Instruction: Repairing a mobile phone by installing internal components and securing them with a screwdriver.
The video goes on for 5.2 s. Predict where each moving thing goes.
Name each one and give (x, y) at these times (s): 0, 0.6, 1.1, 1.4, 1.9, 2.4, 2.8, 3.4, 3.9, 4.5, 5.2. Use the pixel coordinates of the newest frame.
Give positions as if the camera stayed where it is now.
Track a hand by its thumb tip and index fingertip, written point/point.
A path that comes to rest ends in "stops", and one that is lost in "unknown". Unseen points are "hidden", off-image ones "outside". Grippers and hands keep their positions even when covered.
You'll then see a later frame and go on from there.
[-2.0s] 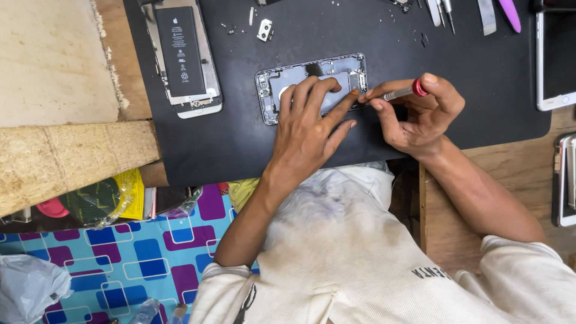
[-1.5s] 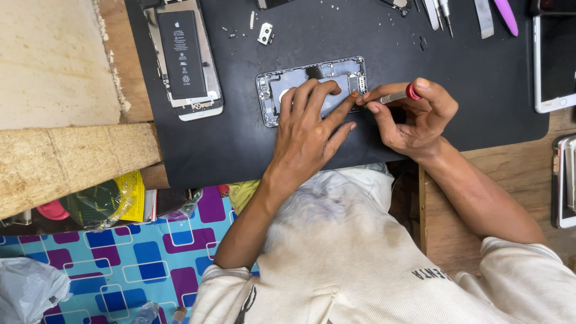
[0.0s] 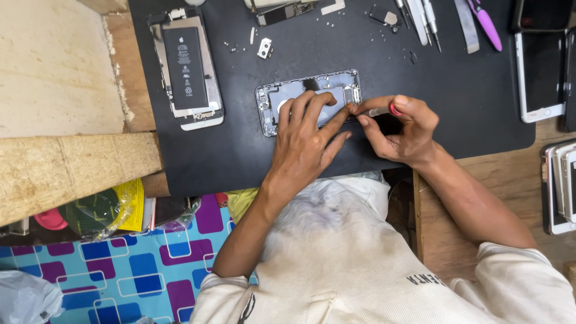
silver precision screwdriver with red cap: (381, 111) (455, 30) (453, 30) (452, 32) (451, 31) (449, 32) (448, 31) (415, 58) (396, 65) (390, 67) (374, 71)
right hand: (360, 115)/(397, 95) (433, 31)/(500, 4) (431, 31)/(499, 3) (429, 32)/(498, 2) (430, 30)/(498, 0) (427, 32)/(495, 1) (427, 33)/(494, 2) (391, 64)/(452, 35) (373, 72)/(420, 48) (368, 75)/(412, 51) (359, 78)/(394, 45)

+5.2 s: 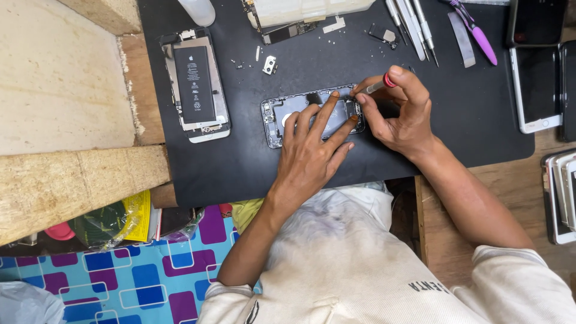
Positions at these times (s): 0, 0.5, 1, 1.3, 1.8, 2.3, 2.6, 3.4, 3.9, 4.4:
silver precision screwdriver with red cap: (374, 87) (367, 92) (372, 93) (376, 89) (417, 70) (402, 72) (399, 71) (403, 70) (428, 70) (414, 77)
left hand: (352, 143)/(356, 122) (351, 143)/(355, 122) (351, 142)/(356, 121) (353, 143)/(356, 121) (352, 142)/(355, 119) (353, 143)/(355, 117) (353, 143)/(355, 117) (353, 143)/(356, 114) (353, 147)/(352, 116) (363, 154)/(360, 127)
right hand: (360, 93)/(393, 64) (354, 97)/(377, 73) (357, 96)/(384, 78) (357, 93)/(394, 70) (387, 76)/(452, 45) (378, 78)/(426, 55) (374, 77)/(424, 52) (378, 76)/(430, 53) (405, 72)/(476, 41) (392, 82)/(452, 45)

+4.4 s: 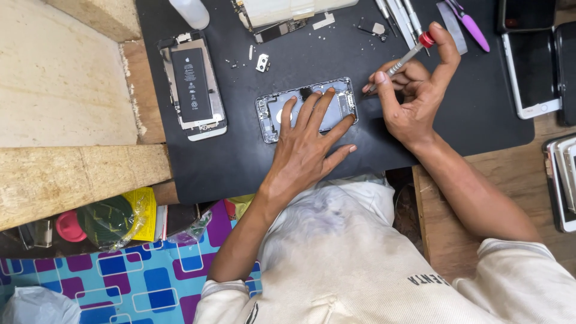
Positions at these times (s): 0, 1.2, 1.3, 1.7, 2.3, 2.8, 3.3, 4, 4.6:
silver precision screwdriver with red cap: (400, 64) (424, 56) (424, 58) (408, 76) (374, 100) (381, 96) (391, 85) (395, 88) (392, 91)
right hand: (379, 71)/(432, 30) (410, 70)/(405, 56) (409, 72)/(405, 55) (385, 104)/(381, 86) (356, 122)/(358, 116) (362, 118)/(361, 105) (376, 92)/(364, 90) (384, 90)/(394, 88) (378, 93)/(389, 89)

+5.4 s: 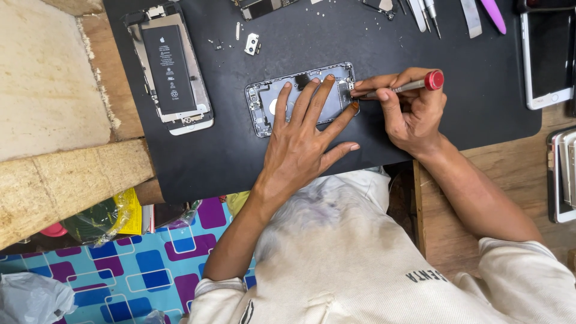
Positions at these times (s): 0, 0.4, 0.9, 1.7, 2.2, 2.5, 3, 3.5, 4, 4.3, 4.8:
silver precision screwdriver with red cap: (401, 88) (401, 90) (419, 79) (462, 18) (461, 20) (461, 18) (459, 28) (405, 96) (400, 95) (394, 98) (378, 110)
left hand: (361, 143)/(353, 106) (361, 145)/(355, 105) (363, 147)/(356, 103) (365, 146)/(359, 103) (365, 141)/(360, 104) (363, 141)/(360, 105) (347, 128)/(358, 106) (329, 117)/(362, 103) (329, 117)/(359, 105) (328, 116)/(365, 102) (327, 118)/(360, 102)
right hand: (383, 88)/(397, 85) (382, 90)/(395, 87) (400, 76)/(411, 76) (460, 6)/outside (462, 3)/outside (459, 0)/outside (461, 12)/outside (381, 102)/(434, 81) (374, 102)/(424, 83) (369, 104)/(418, 87) (370, 114)/(394, 105)

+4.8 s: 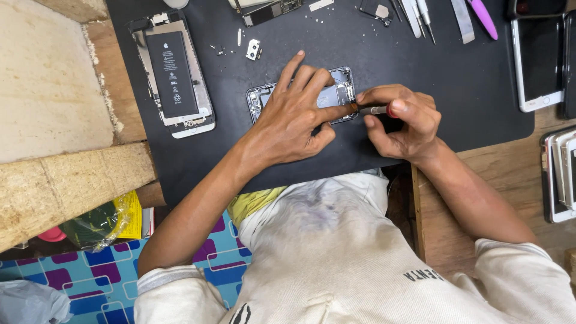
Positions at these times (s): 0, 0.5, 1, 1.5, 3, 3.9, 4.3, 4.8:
silver precision screwdriver with red cap: (377, 110) (374, 109) (377, 107) (385, 104) (462, 19) (413, 63) (394, 78) (399, 78)
left hand: (327, 119)/(359, 103) (326, 120)/(357, 105) (327, 121)/(360, 104) (325, 121)/(360, 106) (323, 126)/(355, 111) (348, 130)/(353, 109) (348, 127)/(356, 107) (345, 119)/(353, 107)
right hand: (369, 114)/(393, 104) (366, 111)/(386, 100) (363, 107)/(391, 98) (370, 108)/(404, 92) (453, 8)/outside (398, 54)/(453, 30) (371, 78)/(421, 51) (373, 79)/(426, 55)

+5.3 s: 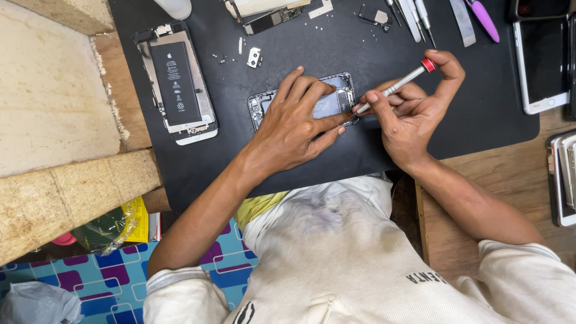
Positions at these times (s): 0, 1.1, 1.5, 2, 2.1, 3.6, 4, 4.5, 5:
silver precision screwdriver with red cap: (396, 86) (400, 99) (395, 100) (381, 103) (379, 103) (375, 105) (371, 107) (369, 104) (407, 69)
left hand: (344, 127)/(351, 115) (345, 139)/(348, 114) (344, 138)/(349, 114) (344, 137)/(349, 115) (344, 137)/(349, 116) (342, 138)/(349, 116) (342, 139)/(350, 117) (342, 138)/(349, 117) (344, 142)/(348, 118)
right hand: (370, 87)/(424, 64) (377, 106)/(425, 91) (369, 106)/(416, 94) (367, 112)/(404, 92) (371, 111)/(400, 90) (354, 107)/(388, 96) (356, 106)/(378, 95) (357, 106)/(376, 91) (383, 68)/(431, 46)

